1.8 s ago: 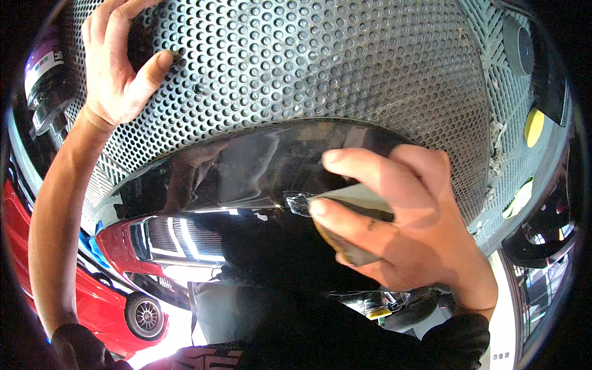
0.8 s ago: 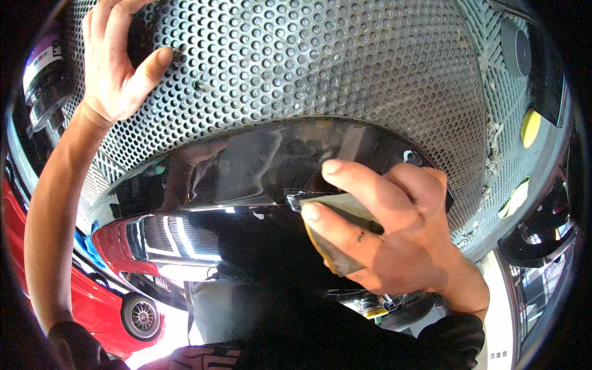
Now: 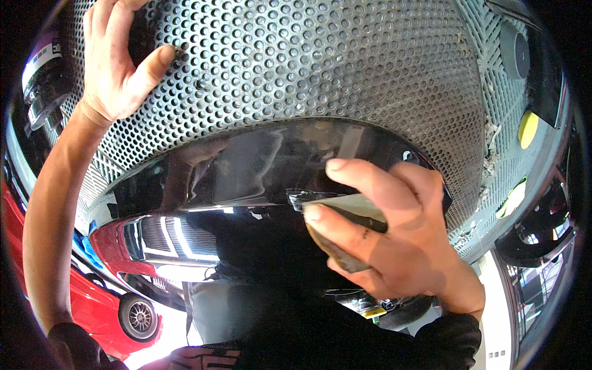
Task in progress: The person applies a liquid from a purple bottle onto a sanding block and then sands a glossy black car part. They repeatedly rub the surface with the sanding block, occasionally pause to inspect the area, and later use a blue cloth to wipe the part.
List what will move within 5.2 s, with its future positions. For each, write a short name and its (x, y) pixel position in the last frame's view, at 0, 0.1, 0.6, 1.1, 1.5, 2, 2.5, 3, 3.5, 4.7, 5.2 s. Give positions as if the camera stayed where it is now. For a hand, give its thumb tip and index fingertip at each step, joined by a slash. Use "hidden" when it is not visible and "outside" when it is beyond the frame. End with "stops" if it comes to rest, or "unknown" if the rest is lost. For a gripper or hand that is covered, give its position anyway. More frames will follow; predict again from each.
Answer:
gray sandpaper sheet: (344, 229) (370, 226) (371, 224) (349, 228) (337, 219) (352, 211) (367, 206) (402, 214) (431, 244) (419, 249) (413, 243)
left hand: (167, 48)/outside (163, 45)/outside (175, 47)/outside (173, 45)/outside (183, 51)/outside (183, 49)/outside (160, 43)/outside (151, 44)/outside (289, 298)/(306, 182) (294, 295)/(314, 210) (288, 293)/(297, 196)
right hand: (351, 261)/(323, 219) (360, 258)/(337, 217) (364, 256)/(339, 216) (355, 255)/(330, 215) (348, 247)/(314, 205) (363, 244)/(326, 202) (370, 241)/(338, 202) (391, 245)/(383, 204) (419, 276)/(408, 237) (401, 276)/(398, 246) (396, 272)/(391, 241)

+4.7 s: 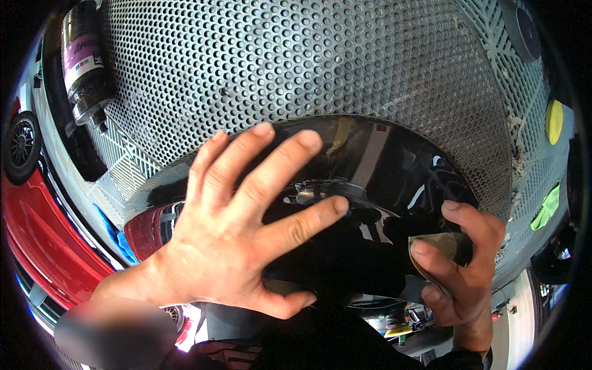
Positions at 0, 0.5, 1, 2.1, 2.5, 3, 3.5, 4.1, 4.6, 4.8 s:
gray sandpaper sheet: (438, 257) (430, 250) (365, 207) (366, 215) (357, 219) (382, 219) (383, 223) (354, 222) (377, 223) (360, 222)
left hand: (301, 294)/(324, 208) (294, 290)/(306, 192) (208, 63)/outside (222, 66)/outside (222, 68)/outside (221, 66)/outside (222, 65)/outside (225, 64)/outside (228, 64)/outside (231, 63)/outside
right hand: (417, 287)/(413, 252) (413, 283)/(403, 244) (371, 247)/(341, 201) (376, 242)/(338, 206) (370, 247)/(335, 207) (382, 250)/(352, 207) (382, 250)/(350, 209) (371, 246)/(335, 204) (378, 240)/(350, 208) (365, 235)/(338, 206)

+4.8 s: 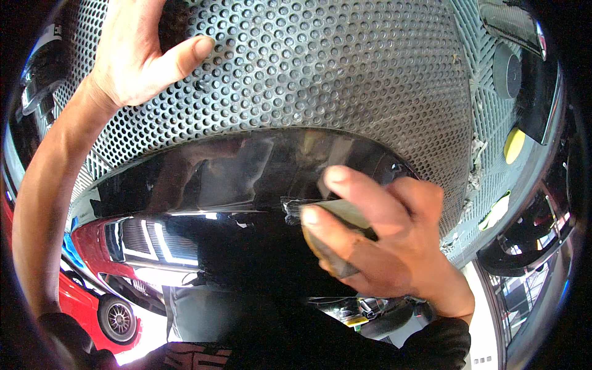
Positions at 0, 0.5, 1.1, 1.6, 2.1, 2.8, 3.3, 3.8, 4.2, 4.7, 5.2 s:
gray sandpaper sheet: (338, 235) (332, 231) (362, 233) (342, 235) (328, 236) (351, 227) (334, 231) (352, 231) (353, 232) (365, 233) (338, 229)
left hand: (214, 51)/outside (205, 52)/outside (203, 53)/outside (214, 53)/outside (213, 53)/outside (200, 51)/outside (202, 50)/outside (202, 53)/outside (208, 52)/outside (202, 51)/outside (202, 52)/outside
right hand: (338, 244)/(320, 222) (341, 247)/(316, 220) (354, 237)/(337, 219) (342, 240)/(319, 221) (342, 244)/(316, 221) (349, 246)/(322, 217) (343, 242)/(319, 222) (351, 244)/(328, 222) (354, 241)/(333, 222) (354, 246)/(335, 224) (343, 256)/(318, 227)

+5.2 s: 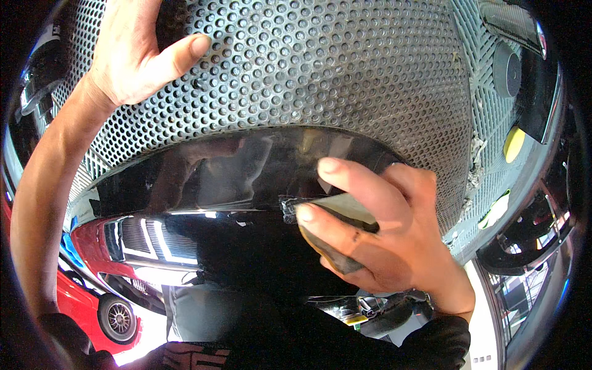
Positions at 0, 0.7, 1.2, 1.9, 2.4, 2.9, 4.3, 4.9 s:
gray sandpaper sheet: (337, 228) (353, 229) (351, 232) (350, 240) (332, 238) (358, 238) (329, 237) (360, 247)
right hand: (342, 255)/(316, 226) (349, 259)/(320, 225) (358, 258)/(332, 213) (360, 260)/(330, 221) (352, 261)/(319, 224) (367, 259)/(335, 220) (351, 257)/(313, 217) (360, 261)/(334, 222)

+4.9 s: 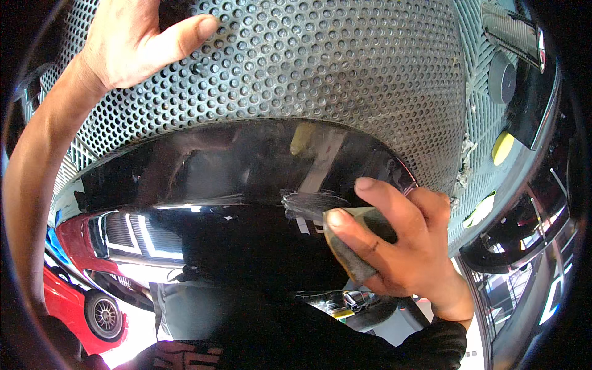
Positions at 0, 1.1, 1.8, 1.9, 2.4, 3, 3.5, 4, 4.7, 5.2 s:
gray sandpaper sheet: (357, 242) (326, 244) (322, 243) (323, 244) (334, 233) (339, 232) (314, 228) (333, 233) (308, 234) (329, 235)
left hand: (209, 32)/outside (207, 21)/outside (206, 28)/outside (205, 29)/outside (205, 27)/outside (206, 28)/outside (208, 30)/outside (214, 41)/outside (221, 40)/outside (209, 37)/outside
right hand: (355, 256)/(334, 218) (334, 247)/(326, 210) (329, 234)/(315, 209) (332, 235)/(319, 210) (340, 243)/(324, 205) (348, 244)/(325, 210) (335, 234)/(308, 203) (352, 242)/(322, 212) (337, 239)/(309, 210) (342, 245)/(316, 218)

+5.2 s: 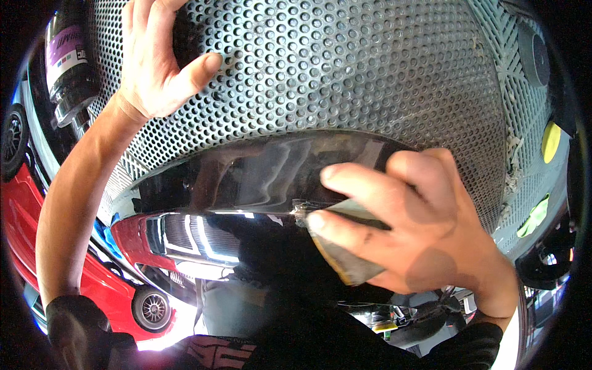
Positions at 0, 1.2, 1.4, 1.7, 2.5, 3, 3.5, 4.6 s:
gray sandpaper sheet: (348, 242) (440, 300) (401, 322) (385, 332) (292, 364) outside outside (188, 246)
left hand: (217, 69)/outside (410, 318)/(424, 272) (370, 353)/(401, 294) outside/(331, 217) (118, 332)/(87, 223) outside outside (233, 262)/(222, 223)
right hand: (365, 253)/(330, 225) (498, 279)/(487, 224) (464, 302)/(460, 251) (477, 318)/(476, 274) (455, 362)/(438, 321) outside outside (497, 117)/(503, 106)

